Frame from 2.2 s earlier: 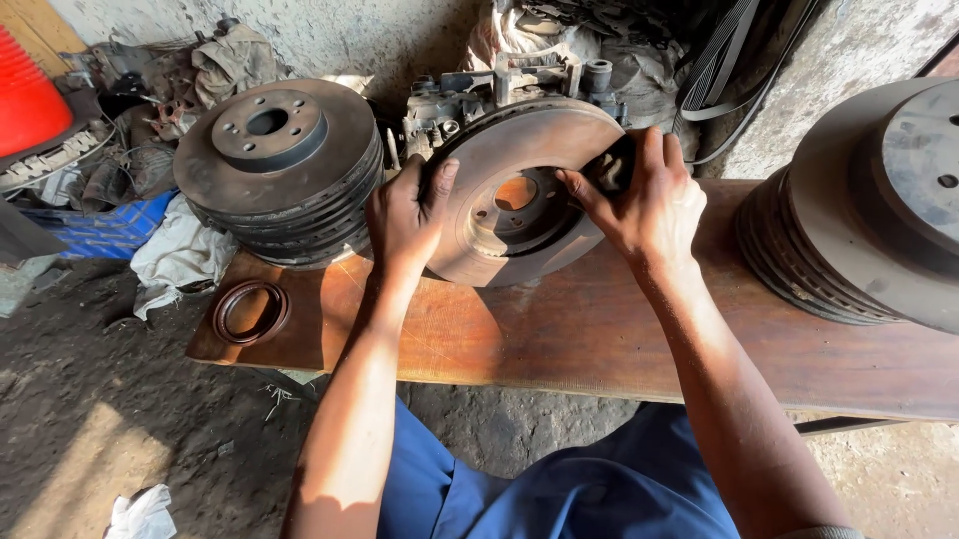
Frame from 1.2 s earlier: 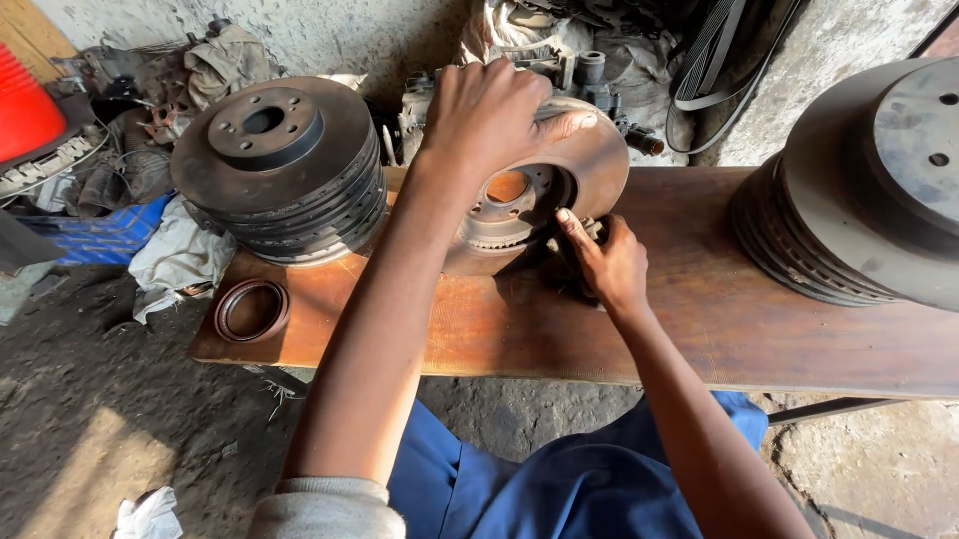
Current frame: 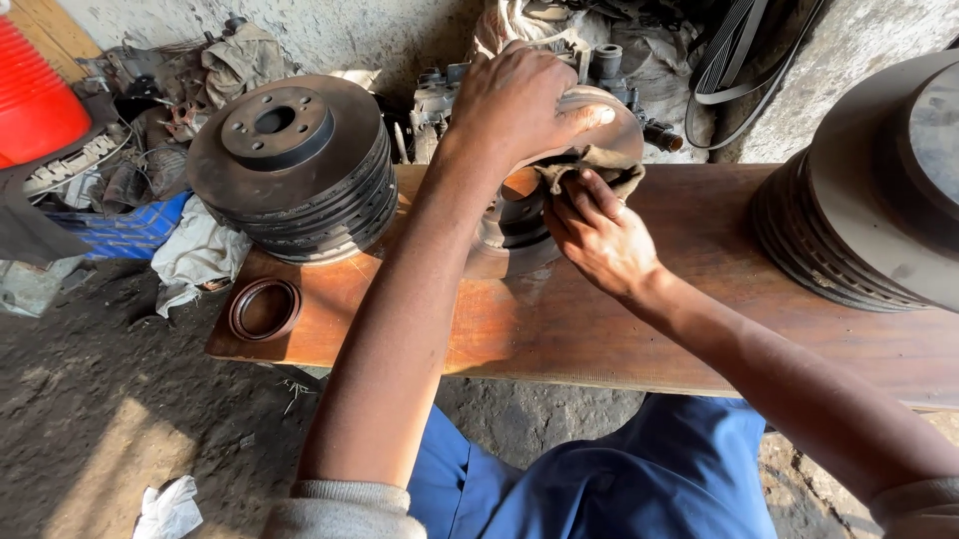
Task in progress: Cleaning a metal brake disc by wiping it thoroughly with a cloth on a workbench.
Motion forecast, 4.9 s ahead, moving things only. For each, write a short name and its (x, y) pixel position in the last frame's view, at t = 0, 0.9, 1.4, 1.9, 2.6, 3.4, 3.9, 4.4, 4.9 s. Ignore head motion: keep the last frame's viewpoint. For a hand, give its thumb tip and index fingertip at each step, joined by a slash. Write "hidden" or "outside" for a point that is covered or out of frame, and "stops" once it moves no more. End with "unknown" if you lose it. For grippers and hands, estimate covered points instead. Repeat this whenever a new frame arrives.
rusty metal brake disc: (527, 180) (517, 179) (518, 176) (515, 181) (508, 175) (498, 173) stops
dirty brown cloth: (590, 171) (517, 235) (487, 227) (539, 184) (472, 220) (469, 192) (527, 210) (550, 145) (574, 166)
left hand: (595, 113)/(557, 105) (575, 111)/(527, 117) (575, 109)/(526, 111) (568, 105)/(513, 103) (551, 100)/(489, 105) (529, 95)/(498, 107) (532, 97)/(487, 113) (540, 97)/(507, 100) (550, 90)/(502, 91)
right hand: (570, 218)/(544, 194) (494, 248)/(489, 237) (493, 272)/(481, 223) (537, 229)/(528, 229) (470, 234)/(472, 211) (467, 199)/(468, 180) (509, 240)/(490, 240) (541, 203)/(505, 196) (549, 207)/(528, 176)

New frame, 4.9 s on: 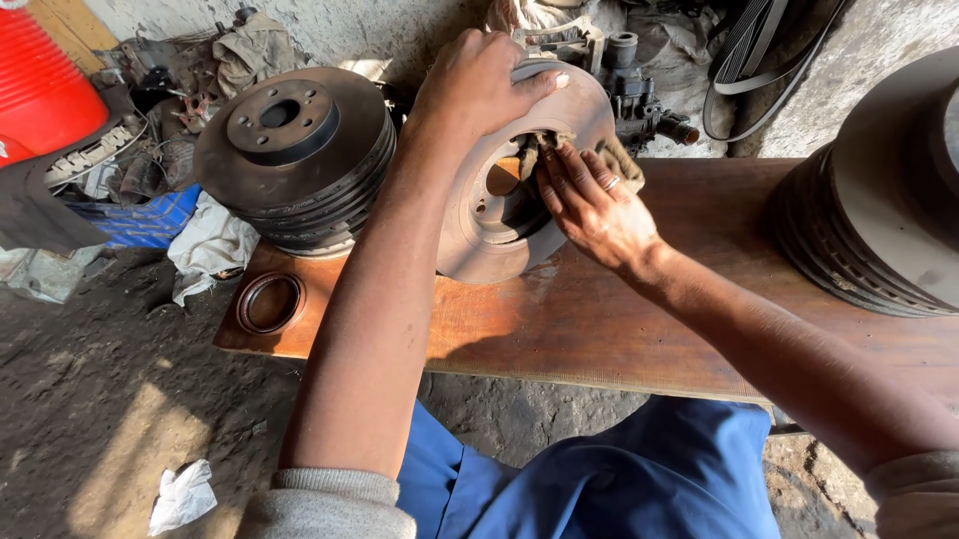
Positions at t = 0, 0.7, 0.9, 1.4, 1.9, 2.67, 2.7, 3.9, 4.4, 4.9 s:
rusty metal brake disc: (509, 172) (515, 172) (519, 174) (524, 183) (512, 170) (512, 166) (511, 165) (521, 176) (519, 177) (541, 212)
dirty brown cloth: (584, 159) (503, 221) (504, 234) (636, 278) (688, 257) (557, 263) (557, 262) (563, 310) (434, 315) (643, 327)
left hand: (561, 78)/(511, 79) (570, 85)/(515, 88) (567, 91)/(513, 96) (571, 153)/(494, 130) (562, 111)/(488, 95) (552, 117)/(504, 79) (553, 118)/(508, 76) (571, 137)/(517, 99) (568, 143)/(531, 95) (589, 210)/(554, 177)
right hand: (558, 201)/(537, 169) (510, 233)/(524, 226) (526, 219)/(526, 222) (678, 209)/(656, 197) (689, 232)/(716, 231) (517, 305)/(527, 268) (516, 306)/(526, 269) (514, 345)/(552, 298) (448, 326)/(444, 300) (688, 249)/(612, 287)

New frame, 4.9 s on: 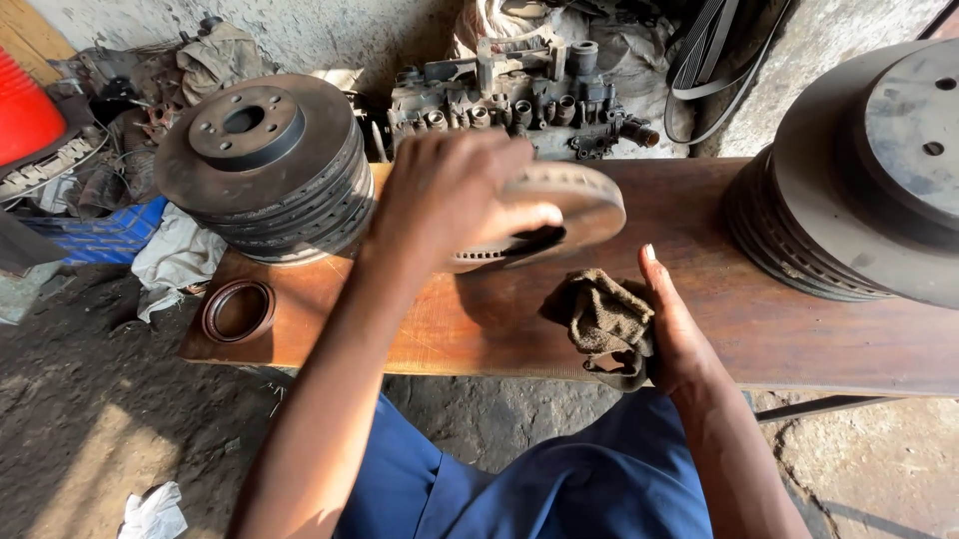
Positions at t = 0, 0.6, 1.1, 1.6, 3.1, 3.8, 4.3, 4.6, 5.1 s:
rusty metal brake disc: (506, 214) (526, 340) (538, 321) (534, 323) (534, 297) stops
dirty brown cloth: (610, 323) (648, 407) (660, 381) (684, 303) (628, 219) (578, 218) (595, 236) (619, 257) (685, 288)
left hand: (552, 211)/(518, 180) (578, 406)/(568, 413) (585, 403)/(569, 412) (586, 406)/(574, 404) (557, 256)/(538, 214) (567, 215)/(539, 209) stops
right hand: (648, 246)/(581, 286) (637, 321)/(612, 327) (642, 331)/(666, 322) (719, 263)/(717, 258) (622, 196)/(635, 177) (587, 244)/(577, 199) (619, 270)/(601, 239) (639, 296)/(619, 263) (713, 296)/(706, 275)

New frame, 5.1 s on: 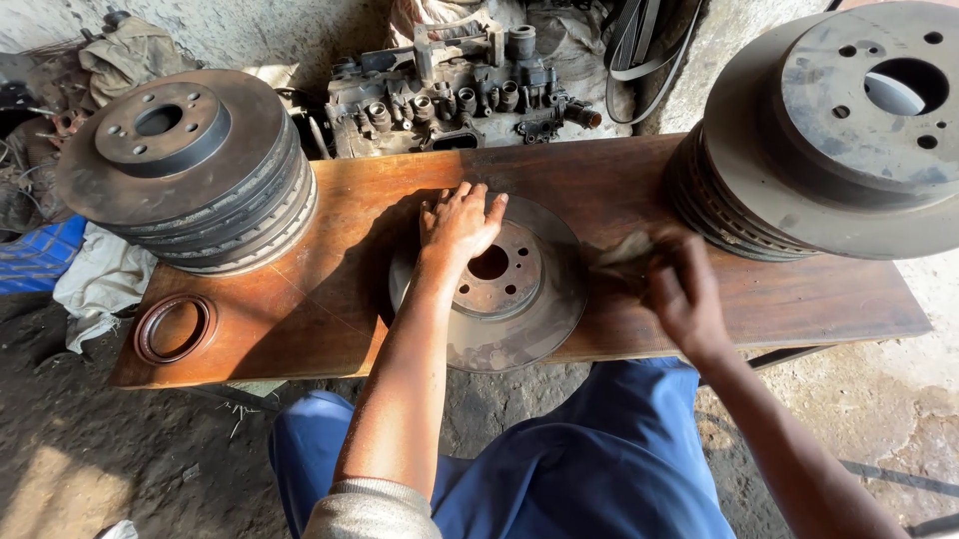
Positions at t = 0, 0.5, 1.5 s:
dirty brown cloth: (626, 260) (602, 259) (584, 295)
right hand: (652, 265)/(645, 246) (566, 257)/(573, 241) (577, 300)/(568, 285)

